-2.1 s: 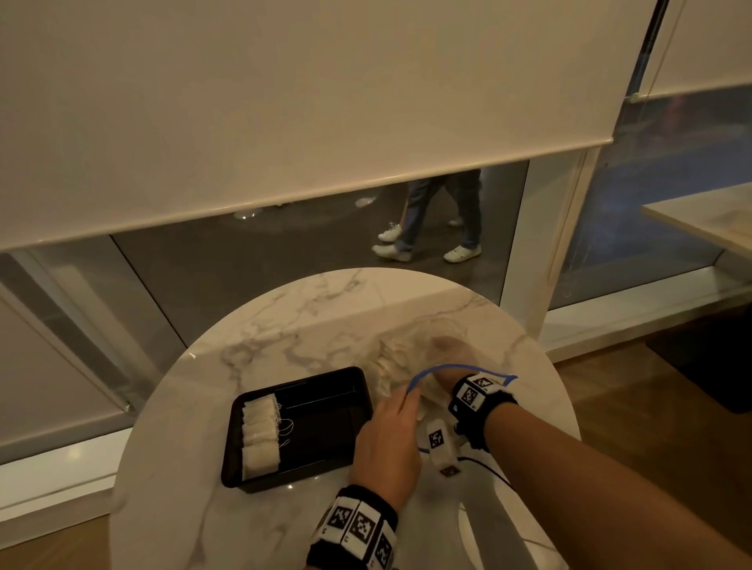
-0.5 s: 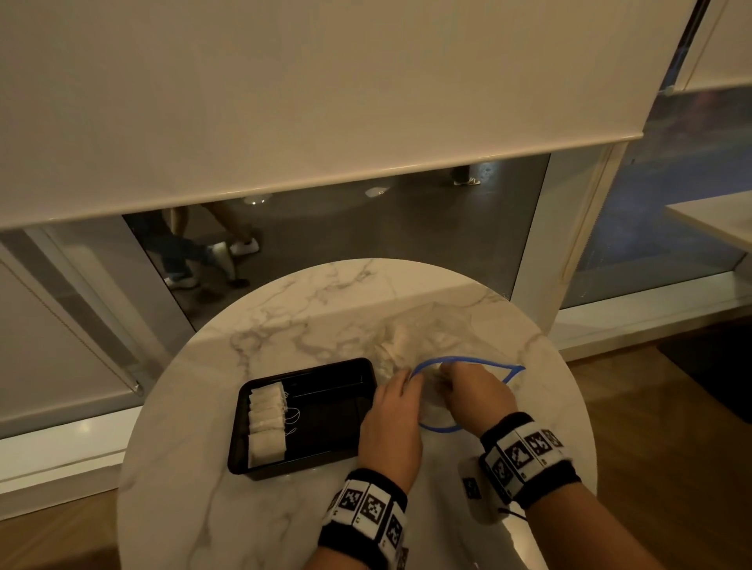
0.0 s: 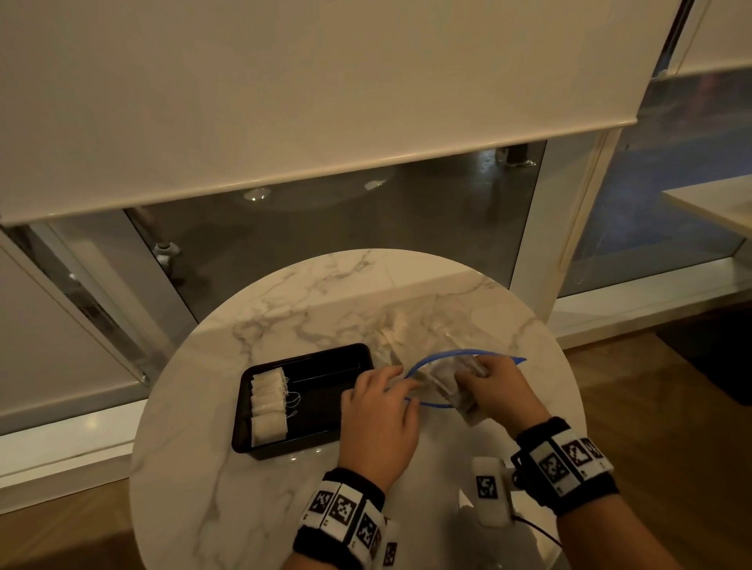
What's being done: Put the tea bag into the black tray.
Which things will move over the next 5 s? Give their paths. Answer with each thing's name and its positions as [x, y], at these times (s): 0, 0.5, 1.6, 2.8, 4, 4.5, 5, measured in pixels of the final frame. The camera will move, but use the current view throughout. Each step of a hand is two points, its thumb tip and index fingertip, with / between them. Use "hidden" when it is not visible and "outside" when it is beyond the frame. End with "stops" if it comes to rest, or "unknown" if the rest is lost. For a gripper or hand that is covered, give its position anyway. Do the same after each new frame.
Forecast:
bunch of white tea bags: [456, 382] [455, 390] [443, 391] [362, 405] [367, 419] [353, 444] [347, 447]
white tea bag: hidden hidden hidden hidden hidden [319, 430] [295, 434]
left hand: [420, 398]/[421, 381] [416, 405]/[424, 414] [435, 394]/[439, 397] [351, 416]/[360, 403] [346, 419]/[344, 418] [322, 424]/[326, 420] [281, 434]/[283, 428]
right hand: [464, 377]/[458, 389] [457, 376]/[451, 384] [456, 373]/[448, 376] [484, 379]/[471, 374] [369, 411]/[359, 402] [352, 432]/[344, 429] [346, 438]/[341, 435]

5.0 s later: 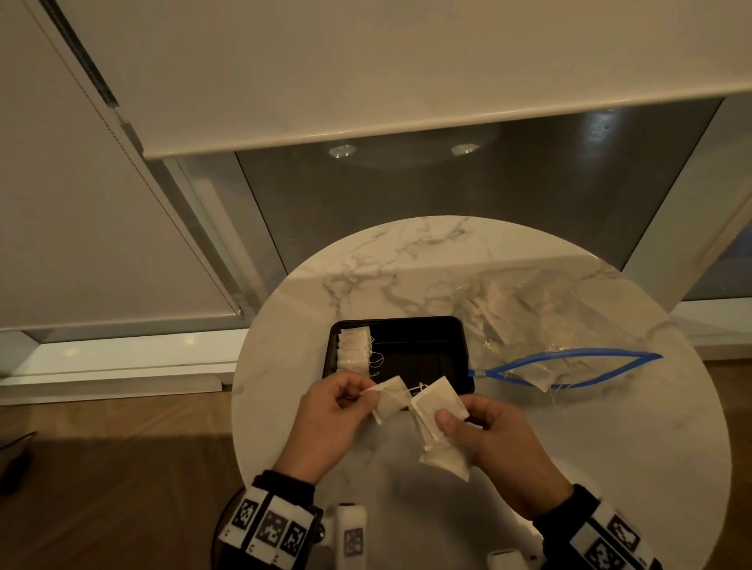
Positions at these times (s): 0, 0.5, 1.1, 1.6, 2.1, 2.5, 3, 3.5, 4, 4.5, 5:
bunch of white tea bags: [442, 423] [440, 412] [436, 405] [433, 401] [434, 398] [436, 397] [428, 394] [382, 411] [327, 400] [331, 409] [330, 410]
white tea bag: [389, 397] [349, 373] [348, 385] hidden hidden hidden [347, 390] stops
white tea bag: hidden hidden hidden hidden hidden hidden hidden [409, 387] [388, 344] stops
left hand: [375, 394]/[378, 389] [333, 363]/[340, 364] [339, 372]/[341, 372] [375, 377]/[368, 376] [381, 380]/[376, 393] [370, 365]/[375, 370] [425, 396]/[431, 390] [382, 398]/[384, 383] [323, 392]/[325, 379] [330, 399]/[329, 388] [330, 398]/[330, 390]
right hand: [443, 414]/[436, 409] [444, 403]/[435, 394] [441, 397]/[431, 389] [438, 393]/[429, 387] [439, 391]/[430, 384] [443, 389]/[432, 380] [437, 393]/[428, 381] [419, 394]/[407, 385] [396, 349]/[396, 341] [401, 354]/[400, 350] [403, 352]/[404, 351]

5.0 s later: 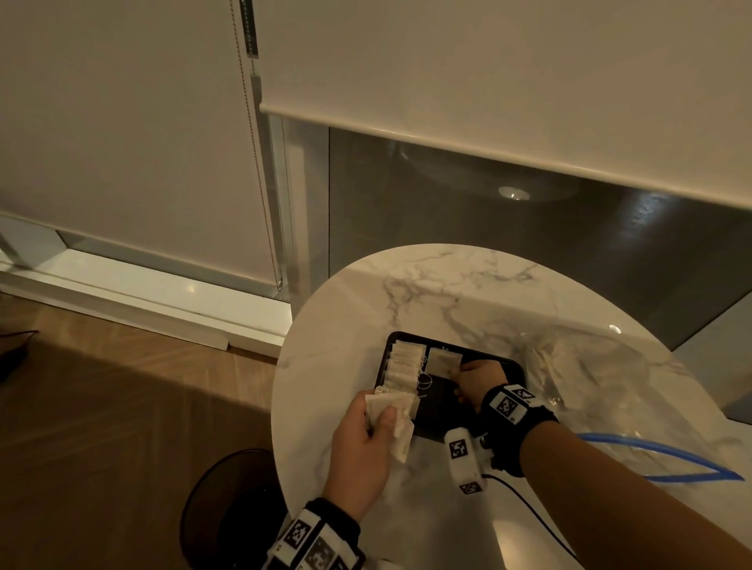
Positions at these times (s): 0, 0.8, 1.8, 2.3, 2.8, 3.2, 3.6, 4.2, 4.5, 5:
bunch of white tea bags: [391, 420] [392, 415] [408, 403] [415, 395] [406, 398] [385, 404] [392, 407] stops
white tea bag: hidden hidden [429, 426] [455, 422] [472, 418] [472, 391] [442, 368] [435, 370] [434, 371] [429, 368]
left hand: [393, 408]/[396, 400] [392, 405]/[395, 395] [414, 396]/[411, 380] [417, 397]/[417, 381] [407, 401]/[410, 385] [385, 404]/[390, 390] [391, 409]/[396, 395] stops
right hand: [454, 380]/[453, 379] [446, 371]/[446, 376] [442, 403]/[437, 412] [468, 418]/[467, 419] [479, 410]/[474, 407] [477, 386]/[478, 384] [449, 375]/[453, 371] [444, 377]/[449, 375] [447, 376]/[448, 372] [441, 368]/[443, 367]

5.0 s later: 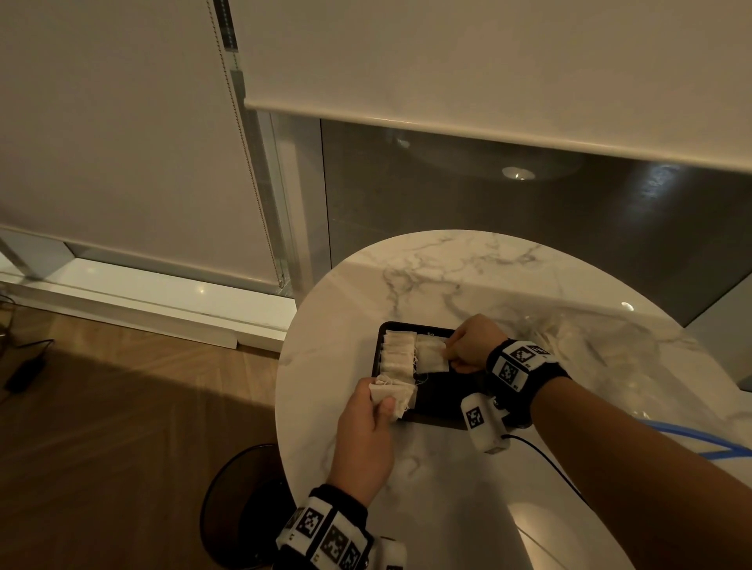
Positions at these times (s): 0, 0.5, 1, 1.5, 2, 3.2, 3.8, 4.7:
bunch of white tea bags: [392, 394] [392, 395] [395, 389] [431, 404] [435, 402] [375, 393] [362, 389] [360, 388]
white tea bag: hidden hidden hidden [456, 406] [487, 391] [461, 350] [435, 371] [428, 369]
left hand: [389, 396]/[396, 387] [389, 397]/[396, 387] [392, 389]/[392, 372] [437, 406]/[439, 389] [437, 405]/[441, 388] [372, 391]/[375, 381] [360, 385]/[364, 377] [357, 386]/[360, 376]
right hand: [443, 356]/[445, 355] [452, 359]/[454, 355] [464, 342]/[462, 349] [468, 406]/[449, 413] [498, 406]/[490, 407] [469, 338]/[472, 332] [443, 366]/[446, 362] [427, 366]/[446, 366]

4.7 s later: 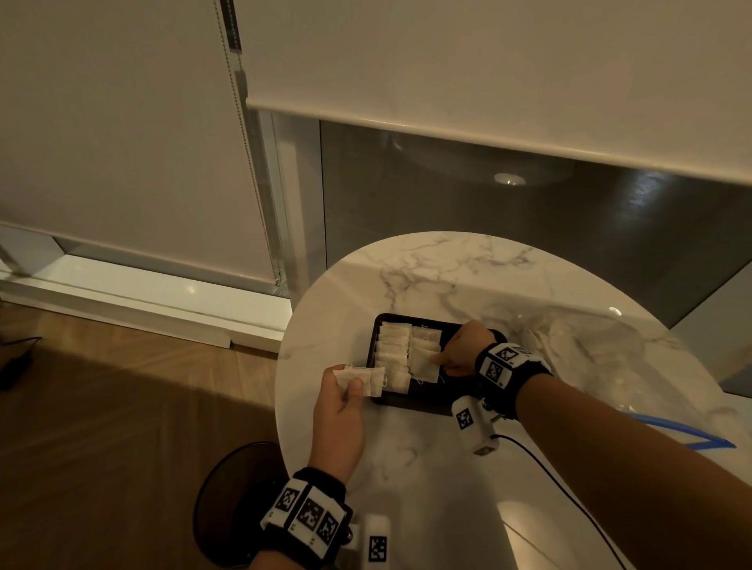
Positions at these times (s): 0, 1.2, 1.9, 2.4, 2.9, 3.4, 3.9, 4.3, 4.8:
bunch of white tea bags: [360, 381] [361, 381] [364, 374] [400, 384] [387, 382] [370, 378] [368, 377] [368, 375] [381, 365]
white tea bag: hidden hidden hidden [423, 383] [450, 371] [423, 358] [421, 365] [419, 364] [416, 360]
left hand: [357, 379]/[361, 369] [358, 378]/[362, 368] [361, 374]/[362, 364] [405, 383]/[408, 369] [392, 380]/[396, 371] [373, 373]/[375, 369] [373, 374]/[376, 369] [372, 372]/[375, 367] [386, 363]/[389, 354]
right hand: [424, 361]/[442, 361] [431, 355]/[438, 353] [454, 330]/[453, 335] [444, 385]/[432, 384] [473, 377]/[467, 378] [436, 364]/[441, 360] [430, 371]/[436, 366] [427, 374]/[435, 366] [447, 344]/[445, 349]

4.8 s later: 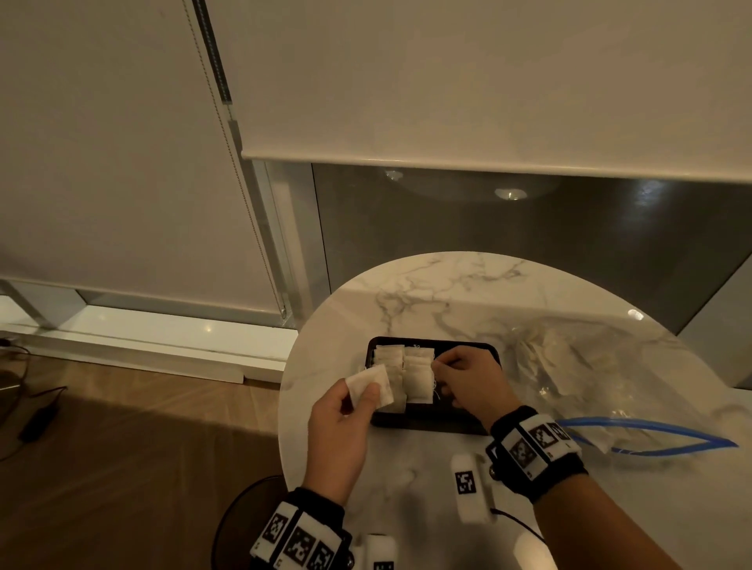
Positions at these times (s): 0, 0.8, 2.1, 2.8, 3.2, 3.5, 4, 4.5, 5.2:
bunch of white tea bags: [369, 387] [475, 385] [453, 388] [421, 392] [416, 391] [417, 390] [416, 388] [416, 387] [430, 397]
left hand: [374, 385]/[377, 376] [411, 392]/[419, 390] [412, 402]/[403, 387] [412, 404]/[410, 402] [412, 405]/[408, 401] [411, 405]/[409, 401] [411, 406]/[408, 400] [413, 407]/[406, 397] [451, 406]/[450, 397]
right hand: [435, 362]/[434, 368] [489, 385]/[487, 394] [463, 388]/[462, 400] [433, 392]/[433, 390] [431, 392]/[429, 393] [436, 389]/[432, 388] [414, 399]/[432, 389] [411, 399]/[433, 394] [508, 400]/[511, 394]

